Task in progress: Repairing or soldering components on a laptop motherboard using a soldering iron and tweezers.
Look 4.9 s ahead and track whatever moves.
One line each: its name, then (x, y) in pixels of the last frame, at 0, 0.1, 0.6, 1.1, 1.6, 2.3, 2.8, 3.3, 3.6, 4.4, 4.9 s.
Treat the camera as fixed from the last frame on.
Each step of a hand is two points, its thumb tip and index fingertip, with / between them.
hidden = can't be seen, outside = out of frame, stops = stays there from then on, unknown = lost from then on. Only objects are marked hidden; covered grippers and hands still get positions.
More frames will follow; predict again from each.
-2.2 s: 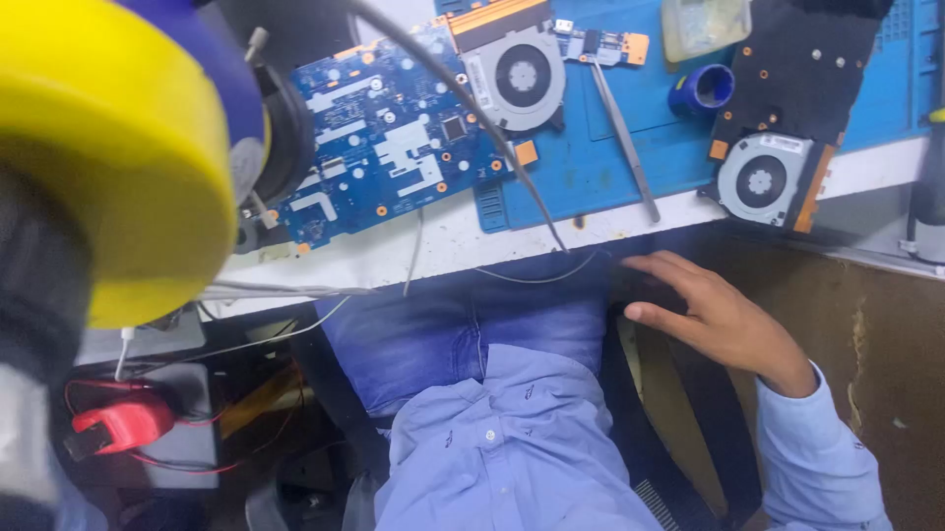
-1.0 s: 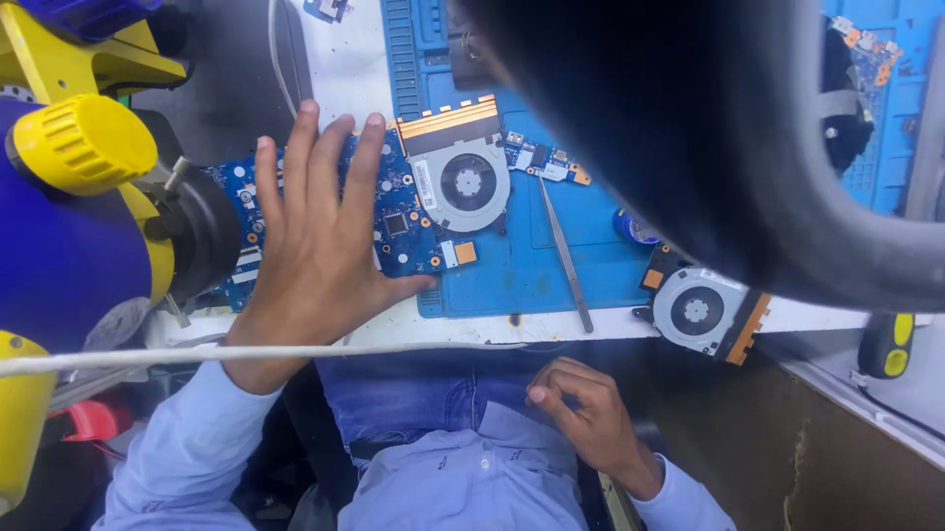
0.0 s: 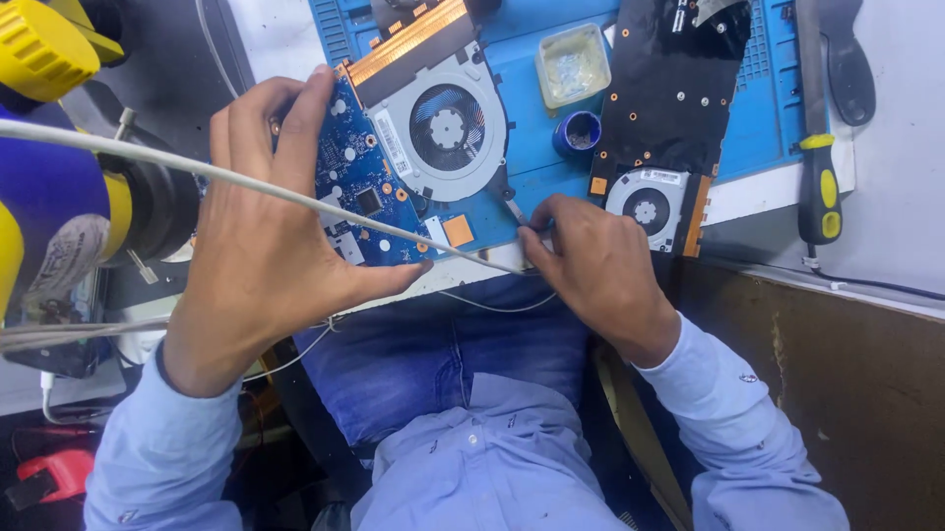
blue laptop motherboard with fan: (313, 184) (315, 189) (358, 169) (365, 172) (376, 188) (400, 200) (389, 188) (391, 193) (431, 207) (423, 198) (429, 187)
metal tweezers: (515, 211) (514, 219) (540, 236) (597, 200) (633, 204) (689, 211) (577, 93) (807, 52) (803, 99) (564, 362) (463, 330)
small blue round cap: (577, 133) (577, 133) (577, 133) hidden hidden hidden hidden (724, 80) (751, 116) hidden hidden
small USB board with copper tab: hidden hidden hidden hidden hidden (623, 204) (604, 154) (584, 101) stops
left hand: (423, 266)/(320, 77) (426, 266)/(328, 74) (464, 259)/(400, 53) (451, 274)/(407, 40) (484, 296)/(428, 49) (482, 292)/(471, 111) (484, 270)/(444, 81) (477, 269)/(435, 89) (484, 279)/(445, 113) (396, 331)/(375, 258) (373, 313)/(361, 283)
right hand: (521, 235)/(541, 224) (521, 239)/(542, 229) (566, 271)/(583, 261) (569, 255)/(562, 248) (517, 237)/(520, 194) (644, 240)/(661, 253) (567, 154)/(593, 98) (715, 93)/(758, 63) (724, 132)/(774, 108) (530, 343)/(498, 318) (431, 317)/(404, 314)

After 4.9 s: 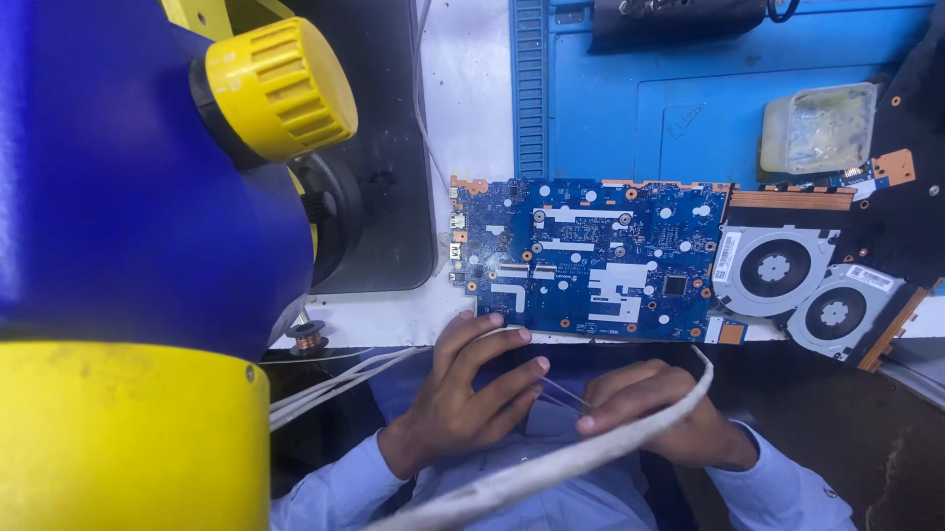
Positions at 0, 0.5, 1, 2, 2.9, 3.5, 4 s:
blue laptop motherboard with fan: (620, 257) (620, 257) (605, 248) (666, 305) (667, 301) (661, 301) (658, 299)
metal tweezers: (594, 412) (678, 377) (696, 356) hidden (625, 341) (598, 337) (590, 325)
left hand: (533, 395)/(540, 368) (468, 393)/(473, 354) (458, 343)/(458, 308) (519, 339)/(508, 277) (519, 329)/(509, 270) (512, 327)/(501, 267) (510, 327)/(499, 268)
right hand: (617, 439)/(586, 425) (631, 382)/(635, 377) (645, 353)/(624, 340) (666, 399)/(604, 390) (655, 347)/(606, 353) (590, 353)/(589, 330) (583, 346)/(588, 316)

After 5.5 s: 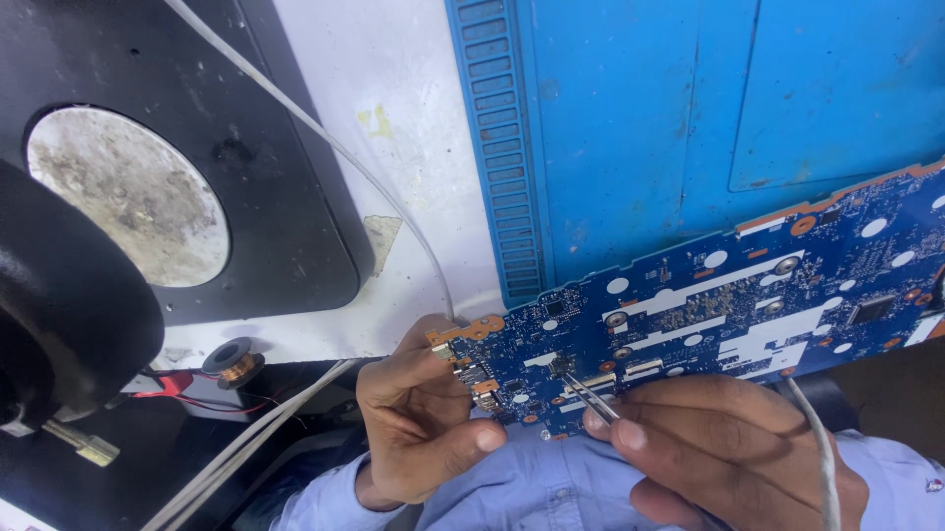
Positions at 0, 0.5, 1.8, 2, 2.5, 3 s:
blue laptop motherboard with fan: (746, 310) (748, 310) (749, 309) (747, 309) (756, 318) (761, 357)
metal tweezers: (628, 428) (635, 440) (637, 441) (639, 441) (640, 446) outside
left hand: (490, 436)/(452, 350) (489, 436)/(451, 350) (488, 439)/(449, 355) (489, 438)/(450, 350) (487, 447)/(453, 364) outside/(414, 351)
right hand: (628, 490)/(620, 422) (629, 503)/(618, 416) (628, 500)/(617, 412) (627, 504)/(619, 408) (626, 504)/(618, 420) outside

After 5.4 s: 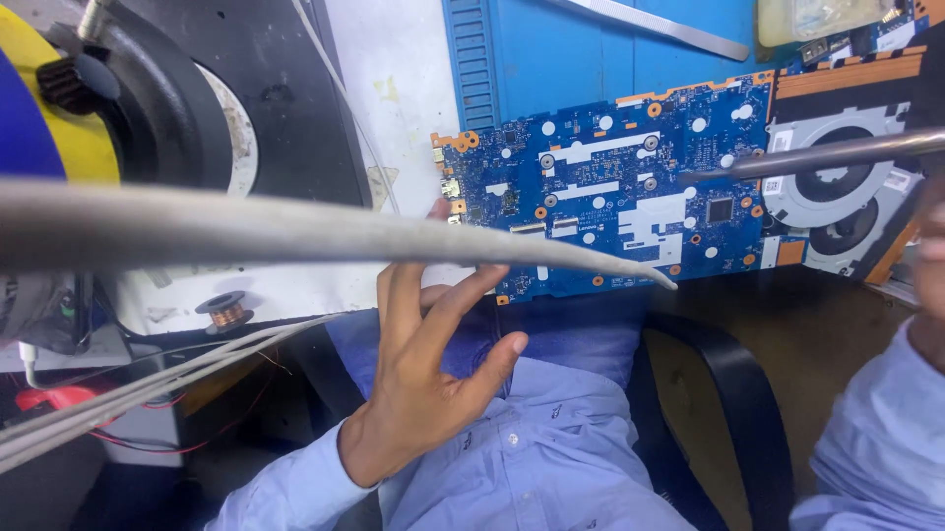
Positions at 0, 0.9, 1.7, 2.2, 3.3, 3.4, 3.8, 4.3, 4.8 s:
blue laptop motherboard with fan: (638, 192) (630, 154) (631, 149) (626, 143) (625, 138) stops
orange-handled soldering iron: (886, 148) (691, 208) (705, 231) (685, 201) (693, 204) (688, 201) (706, 214) (717, 232) (717, 235)
left hand: (518, 336)/(499, 264) (504, 270)/(490, 218) (495, 260)/(489, 225) (494, 259)/(487, 223) stops
right hand: (942, 206)/(918, 207) (760, 226)/(748, 162) (754, 223)/(740, 206) (745, 203)/(736, 147) (739, 213)/(749, 147) (732, 205)/(734, 145) (738, 229)/(756, 160) (744, 225)/(738, 228) (739, 213)/(725, 240)

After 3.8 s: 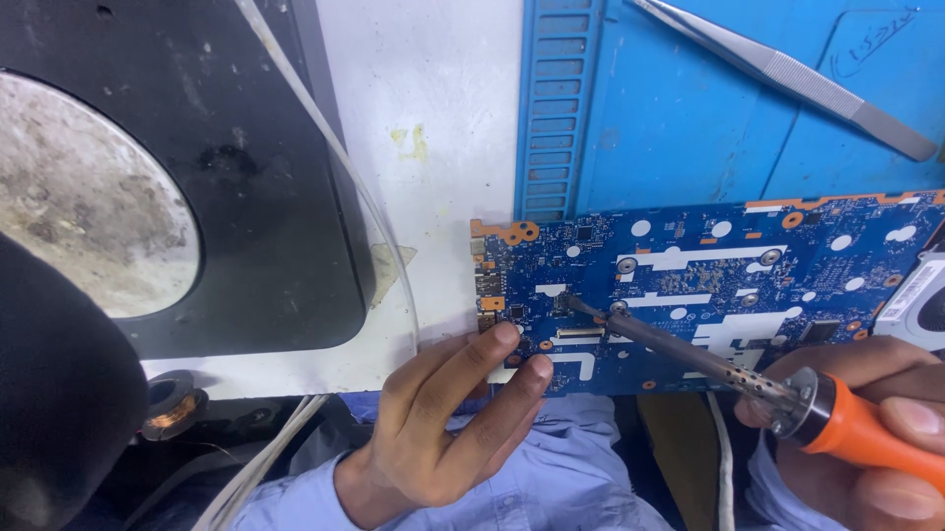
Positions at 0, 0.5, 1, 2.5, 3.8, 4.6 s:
right hand: (855, 452)/(891, 371) (849, 425)/(830, 409) (846, 410)/(805, 407) (829, 459)/(835, 395) (849, 442)/(833, 402) (870, 447)/(837, 389)

